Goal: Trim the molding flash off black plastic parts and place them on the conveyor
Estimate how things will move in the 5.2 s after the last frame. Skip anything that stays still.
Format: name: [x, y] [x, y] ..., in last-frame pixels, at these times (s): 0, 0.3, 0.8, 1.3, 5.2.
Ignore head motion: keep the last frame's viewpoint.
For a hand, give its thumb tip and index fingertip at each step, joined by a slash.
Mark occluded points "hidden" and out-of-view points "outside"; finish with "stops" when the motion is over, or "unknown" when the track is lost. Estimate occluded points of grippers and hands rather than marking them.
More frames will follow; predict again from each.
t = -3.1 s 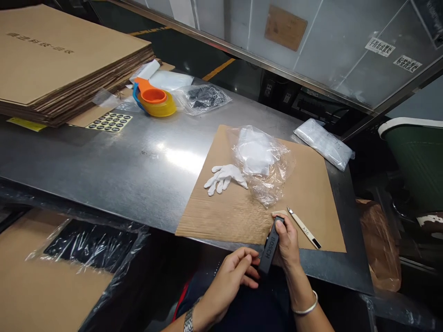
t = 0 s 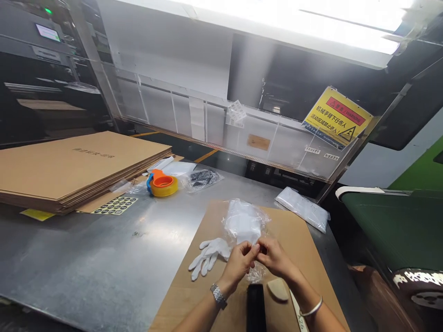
black plastic housing: [256, 308] [256, 308] outside outside hidden
small clear plastic bag: [254, 262] [245, 270] [231, 293] [232, 298] hidden
left hand: [255, 244]/[254, 256] [242, 271]/[243, 267] [223, 304]/[228, 302] [221, 324]/[231, 316] unknown
right hand: [254, 251]/[260, 255] [251, 269]/[258, 276] outside outside [308, 318]/[302, 282]

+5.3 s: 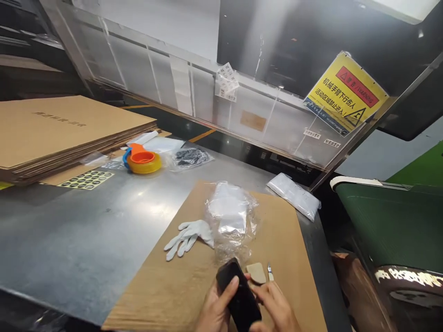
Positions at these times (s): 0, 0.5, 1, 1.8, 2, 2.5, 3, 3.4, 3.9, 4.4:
black plastic housing: [239, 295] outside outside outside outside outside outside outside outside outside
utility knife: [271, 275] [271, 275] [271, 275] [271, 275] [271, 275] [271, 275] [271, 275] [271, 275] [271, 275] [265, 285]
beige wedge-shaped block: [256, 272] [235, 291] outside outside outside outside outside outside [224, 313] [240, 283]
left hand: [240, 278]/[244, 269] outside/[205, 321] outside [176, 311]/[200, 298] [178, 293]/[199, 292] [180, 315]/[210, 295] [183, 297]/[208, 285] [183, 288]/[203, 276] [179, 291]/[193, 283] [189, 315]/[192, 309]
right hand: [252, 317]/[253, 281] [232, 306]/[229, 282] outside outside outside outside/[183, 324] outside outside [229, 324]/[225, 301] [260, 283]/[266, 271]

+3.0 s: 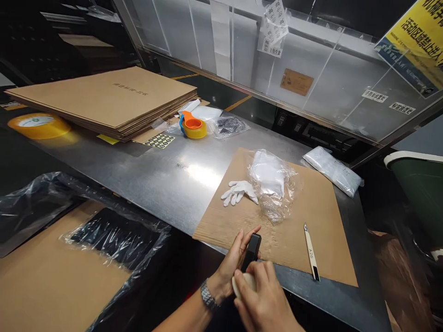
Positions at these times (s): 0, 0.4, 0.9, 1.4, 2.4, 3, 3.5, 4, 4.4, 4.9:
black plastic housing: [251, 254] [247, 258] [244, 251] [248, 257] [235, 239] [233, 239] [233, 239] [231, 239] [229, 239] [219, 240]
utility knife: [311, 252] [311, 252] [311, 252] [307, 238] [254, 289] [251, 291] [252, 291] [249, 292] [248, 291] [249, 284]
beige wedge-shaped block: [242, 284] [260, 273] [275, 247] [285, 232] stops
left hand: [246, 230]/[260, 227] [245, 223]/[258, 219] [243, 225]/[252, 222] [253, 241]/[253, 238] [220, 218]/[232, 208] [217, 219]/[229, 208] [217, 220]/[229, 208] [215, 221]/[226, 208] [211, 223]/[222, 208] [191, 234]/[205, 210]
right hand: [243, 290]/[236, 269] [261, 286]/[254, 263] [278, 255]/[276, 240] [299, 236]/[304, 229] [252, 291]/[251, 316] [249, 290]/[250, 320] [249, 290]/[252, 319] [246, 291]/[249, 319] [242, 286]/[243, 315] [256, 292]/[249, 275]

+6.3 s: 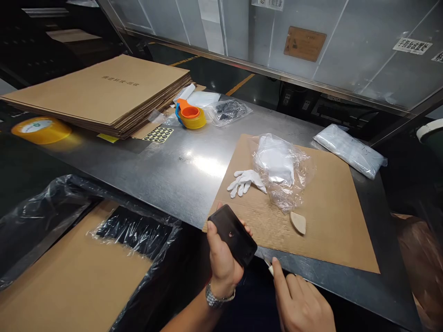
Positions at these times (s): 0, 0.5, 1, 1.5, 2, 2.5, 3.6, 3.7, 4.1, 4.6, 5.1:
black plastic housing: [233, 235] [239, 239] [239, 239] [241, 241] [245, 242] [249, 244] [262, 252] [265, 254] [268, 259] [270, 280] [267, 275]
utility knife: [272, 270] [277, 275] [276, 274] [277, 274] [278, 273] [279, 273] [336, 244] stops
left hand: [210, 221]/[223, 205] [221, 218]/[235, 205] [221, 218]/[234, 203] [225, 217]/[236, 203] [233, 214]/[246, 207] [238, 217]/[247, 209] [260, 223]/[277, 244] [263, 225]/[278, 247] [273, 236]/[286, 254] [271, 242]/[292, 284] [268, 237]/[289, 265]
right hand: [286, 283]/[273, 261] [280, 281]/[276, 259] [279, 281]/[275, 259] [280, 278]/[276, 258] [283, 275]/[283, 285] [281, 276]/[285, 287] [293, 256]/[288, 247] [273, 279]/[268, 274] [266, 282]/[269, 286] [283, 239]/[280, 244] [290, 236]/[285, 231]

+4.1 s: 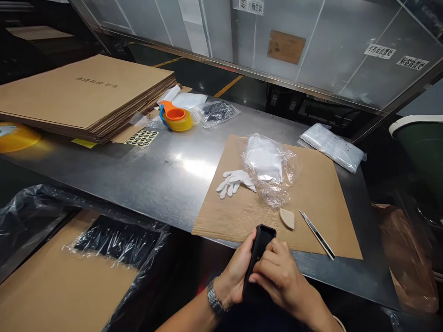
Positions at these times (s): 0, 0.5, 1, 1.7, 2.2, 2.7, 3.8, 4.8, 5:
black plastic housing: [259, 255] [262, 276] [259, 271] [255, 261] [251, 246] [260, 222] [260, 219] stops
small clear plastic bag: hidden hidden hidden hidden hidden [273, 188] [277, 187] [254, 203] [243, 204]
left hand: [261, 232]/[273, 248] [260, 238]/[280, 276] [257, 234]/[277, 258] [249, 229]/[262, 233] [244, 217]/[262, 236] [259, 207]/[252, 196] [278, 168]/[279, 170] [242, 199]/[249, 195] [228, 206]/[233, 202]
right hand: [253, 275]/[257, 280] [270, 234]/[268, 239] [277, 230]/[273, 226] [257, 282]/[259, 237] [264, 264]/[262, 236] [272, 177]/[271, 177] [275, 164]/[275, 165] [261, 203]/[256, 200] [264, 221]/[264, 222]

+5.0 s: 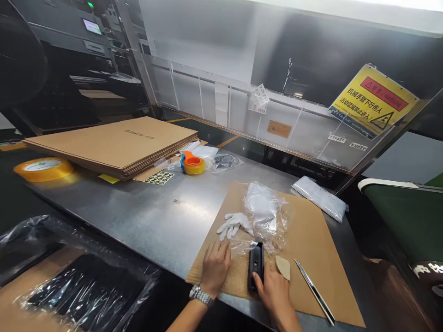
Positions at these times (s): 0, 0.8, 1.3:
black plastic housing: [256, 267] [251, 312] [256, 299]
small clear plastic bag: [242, 247] [257, 274] [256, 279]
left hand: [228, 248]/[232, 245] [237, 282]/[242, 277] [247, 307]/[256, 301]
right hand: [261, 266]/[261, 269] [262, 311]/[260, 327] [267, 297]/[266, 282]

